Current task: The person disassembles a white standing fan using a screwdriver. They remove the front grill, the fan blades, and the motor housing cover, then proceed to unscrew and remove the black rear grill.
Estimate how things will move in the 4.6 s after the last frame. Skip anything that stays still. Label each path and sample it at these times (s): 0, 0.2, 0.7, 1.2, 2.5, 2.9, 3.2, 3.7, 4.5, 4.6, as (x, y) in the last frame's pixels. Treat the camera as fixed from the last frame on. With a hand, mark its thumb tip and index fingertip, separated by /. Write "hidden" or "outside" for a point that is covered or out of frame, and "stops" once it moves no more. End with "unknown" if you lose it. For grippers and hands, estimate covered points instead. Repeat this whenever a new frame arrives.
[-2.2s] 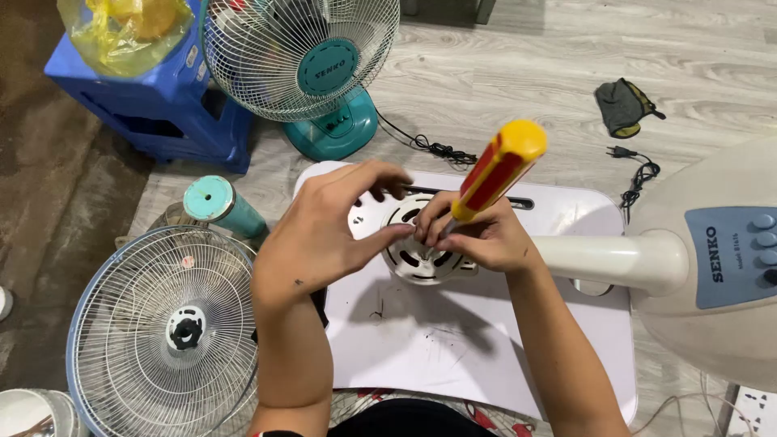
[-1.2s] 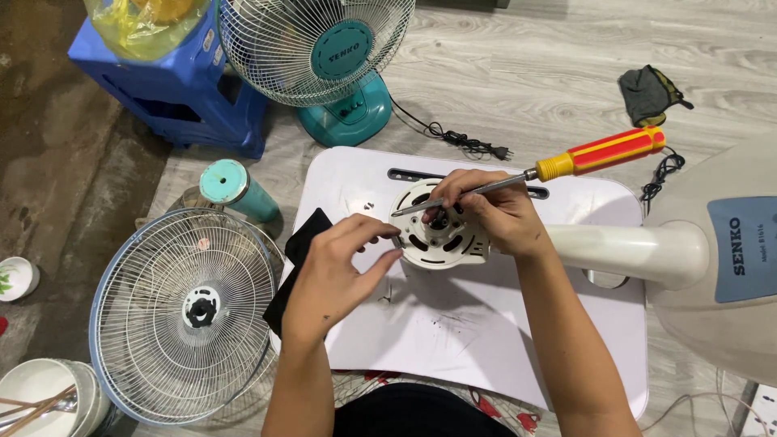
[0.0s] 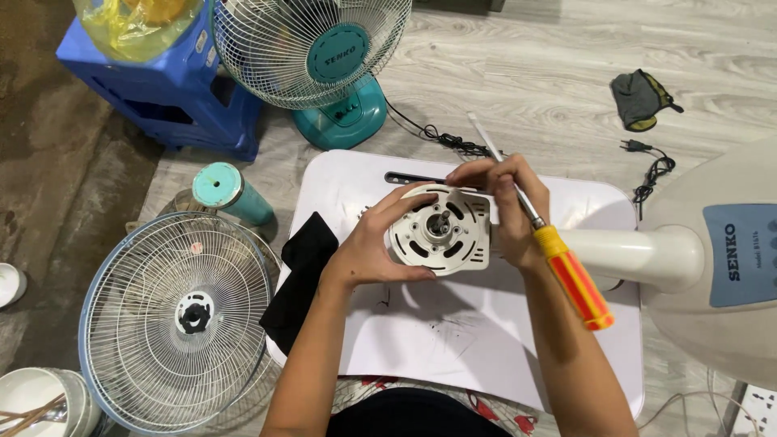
red and yellow screwdriver: (550, 243) (537, 253) (514, 275) (513, 274) (512, 274) (514, 275) (510, 275) (494, 267) stops
round white slotted motor cover plate: (439, 228) (440, 228) (445, 223) (336, 166) (337, 173) (337, 173) (337, 173) (335, 174) (262, 186) (218, 223)
left hand: (436, 281)/(435, 196) (435, 286)/(435, 193) (442, 289)/(440, 189) (363, 208)/(314, 144) (446, 238)/(454, 227) (440, 236)/(452, 229) (364, 219)/(368, 217) (346, 216)/(319, 155) (287, 222)/(243, 186) (243, 252)/(194, 222)
right hand: (506, 172)/(488, 192) (533, 186)/(520, 199) (528, 208)/(516, 217) (530, 207)/(514, 217) (525, 211)/(508, 217) (525, 211)/(509, 219) (527, 212)/(510, 218) (518, 208)/(505, 213) stops

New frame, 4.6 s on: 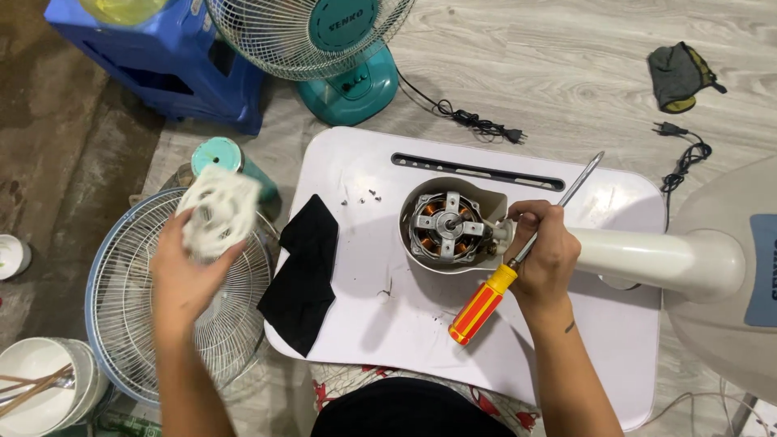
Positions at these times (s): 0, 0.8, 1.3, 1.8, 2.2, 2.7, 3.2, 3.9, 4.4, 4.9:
red and yellow screwdriver: (504, 277) (502, 282) (509, 284) (541, 390) (495, 329) (469, 314) stops
white Senko fan body: (674, 261) (674, 266) (670, 263) (657, 259) (658, 261) (655, 260) (660, 260) (643, 259) (632, 255) (634, 238)
round white slotted motor cover plate: (218, 212) (188, 323) (176, 322) stops
white cup-shaped motor housing: (453, 227) (453, 227) (448, 228) (447, 225) (445, 227) (444, 227) (448, 226) (435, 231) (426, 250) (435, 232)
left hand: (244, 244)/(194, 212) (231, 287)/(197, 261) (440, 275)/(429, 214) (441, 273)/(428, 212) (440, 275)/(425, 214) (439, 273)/(426, 213) (437, 278)/(428, 210) (428, 277)/(394, 177) (422, 250)/(384, 181) (432, 231)/(431, 168)
right hand: (535, 210)/(518, 215) (530, 208)/(521, 211) (528, 215)/(516, 225) (521, 335)/(520, 336) (507, 294)/(496, 281) (488, 285)/(493, 280) (587, 274)/(605, 239) (597, 275)/(602, 220) (588, 279)/(579, 214) (595, 267)/(580, 203)

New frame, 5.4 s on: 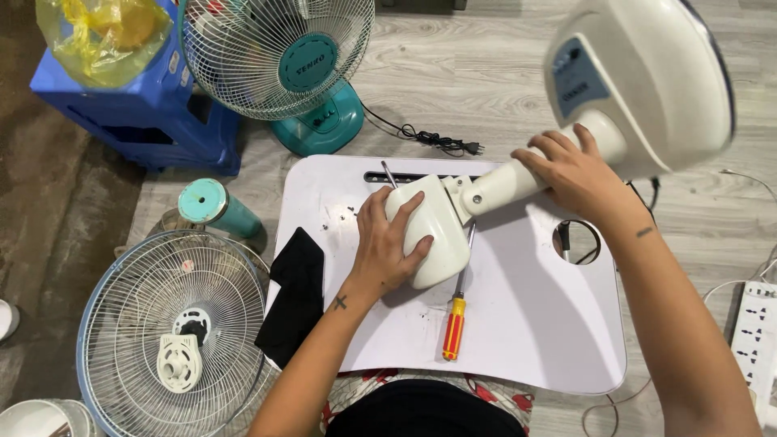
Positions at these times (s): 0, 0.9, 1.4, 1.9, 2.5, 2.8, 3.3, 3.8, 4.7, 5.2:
red and yellow screwdriver: (459, 305) (459, 305) (466, 305) (527, 349) (515, 339) (512, 331) (511, 332) (517, 332) (565, 206) (519, 135)
white Senko fan body: (568, 149) (530, 134) (538, 134) (534, 136) (530, 130) (527, 132) (530, 133) (529, 133) (527, 130) (497, 129)
right hand: (549, 192)/(520, 153) (507, 199)/(495, 141) (461, 334)/(477, 316) (525, 361)/(527, 334) (508, 354)/(514, 327) (508, 345)/(507, 320) (510, 339)/(514, 317) (515, 346)/(514, 320) (542, 192)/(546, 204) (477, 125)/(503, 144)

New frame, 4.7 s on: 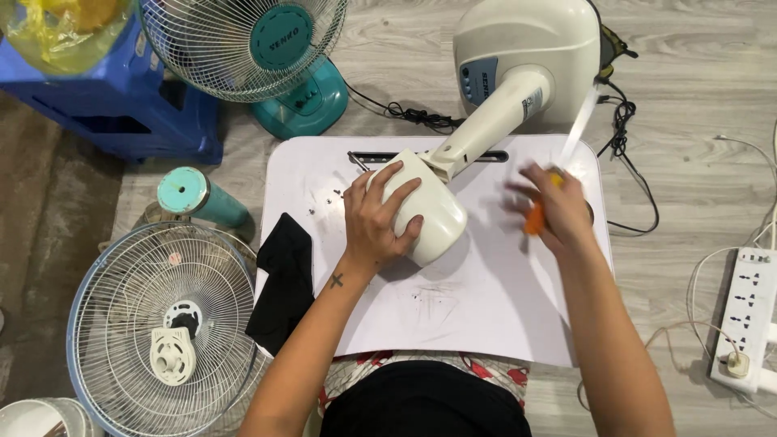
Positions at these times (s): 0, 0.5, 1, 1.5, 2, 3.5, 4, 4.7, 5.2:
red and yellow screwdriver: (556, 177) (506, 108) (498, 95) (538, 117) (544, 212) (505, 379) (491, 366) (490, 365) (504, 367)
white Senko fan body: (514, 100) (484, 103) (461, 78) (527, 60) (544, 145) (514, 139) (515, 140) (512, 129) (502, 128)
white cup-shaped motor housing: (420, 209) (421, 209) (419, 209) (417, 223) (410, 281) (405, 267) (406, 272) (415, 281) (415, 281)
left hand: (426, 217)/(421, 181) (427, 218)/(418, 181) (426, 218)/(412, 183) (403, 215)/(399, 186) (385, 260)/(392, 239) (402, 265)/(386, 235) (401, 277)/(385, 223) (481, 204)/(450, 193) (457, 217)/(435, 187)
right hand: (532, 166)/(537, 178) (463, 101)/(492, 120) (454, 77)/(479, 98) (495, 84)/(537, 105) (511, 172)/(539, 197) (503, 380)/(491, 353) (500, 379)/(487, 342) (498, 385)/(484, 346) (507, 368)/(491, 370)

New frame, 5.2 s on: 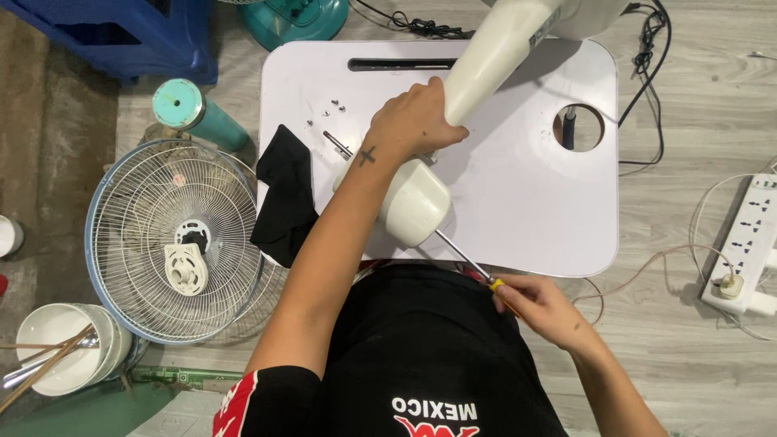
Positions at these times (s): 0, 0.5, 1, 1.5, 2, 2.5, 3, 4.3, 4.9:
red and yellow screwdriver: (494, 283) (503, 275) (505, 276) (499, 277) (494, 266) (484, 263) (457, 263) (489, 279) (492, 279)
white Senko fan body: (512, 30) (507, 34) (509, 27) (507, 19) (506, 16) (501, 14) (497, 17) (492, 14) (495, 10)
left hand: (457, 136)/(436, 104) (456, 132)/(432, 106) (458, 133)/(432, 106) (453, 131)/(431, 106) (452, 130)/(431, 106) (449, 129)/(430, 106) stops
right hand: (498, 289)/(483, 292) (504, 285)/(503, 263) (504, 285)/(507, 264) (496, 285)/(506, 266) (500, 283)/(500, 266) (495, 279)/(494, 261) (469, 269)/(470, 259) (442, 251)/(452, 226) (444, 244)/(445, 237)

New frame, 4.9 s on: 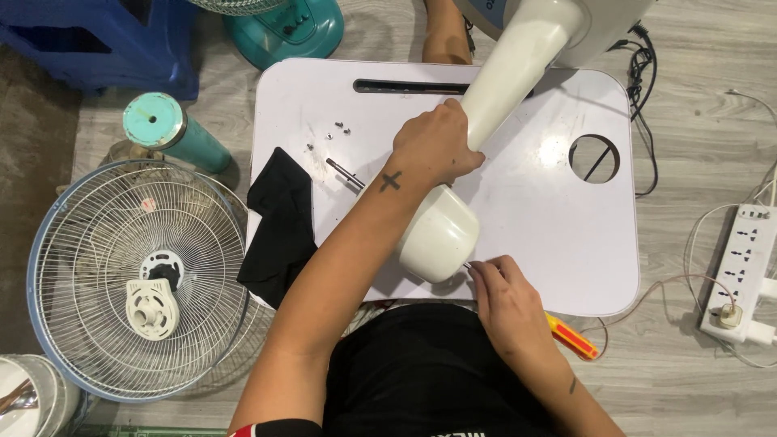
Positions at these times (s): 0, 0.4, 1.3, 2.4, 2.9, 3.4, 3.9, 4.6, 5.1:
red and yellow screwdriver: (548, 319) (555, 339) (556, 210) (537, 213) stops
white Senko fan body: (529, 44) (529, 47) (529, 52) (519, 48) (520, 45) (485, 33) (518, 59) (518, 57) (514, 68)
white cup-shaped motor housing: (435, 232) (435, 232) (435, 232) (437, 233) (560, 263) (563, 96) (353, 54) (341, 127) (341, 127)
left hand: (470, 156)/(450, 130) (469, 154)/(450, 129) (482, 161)/(450, 130) (474, 156)/(440, 124) (473, 156)/(443, 124) (476, 164)/(448, 148) (481, 160)/(460, 152) (488, 163)/(462, 161) (457, 197)/(458, 158)
right hand: (473, 277)/(472, 268) (464, 274)/(470, 261) (488, 186)/(480, 166) (431, 295)/(462, 238) (581, 334)/(615, 257) (627, 183)/(572, 110) (390, 103)/outside (468, 91)/(423, 43) (486, 162)/(470, 117)

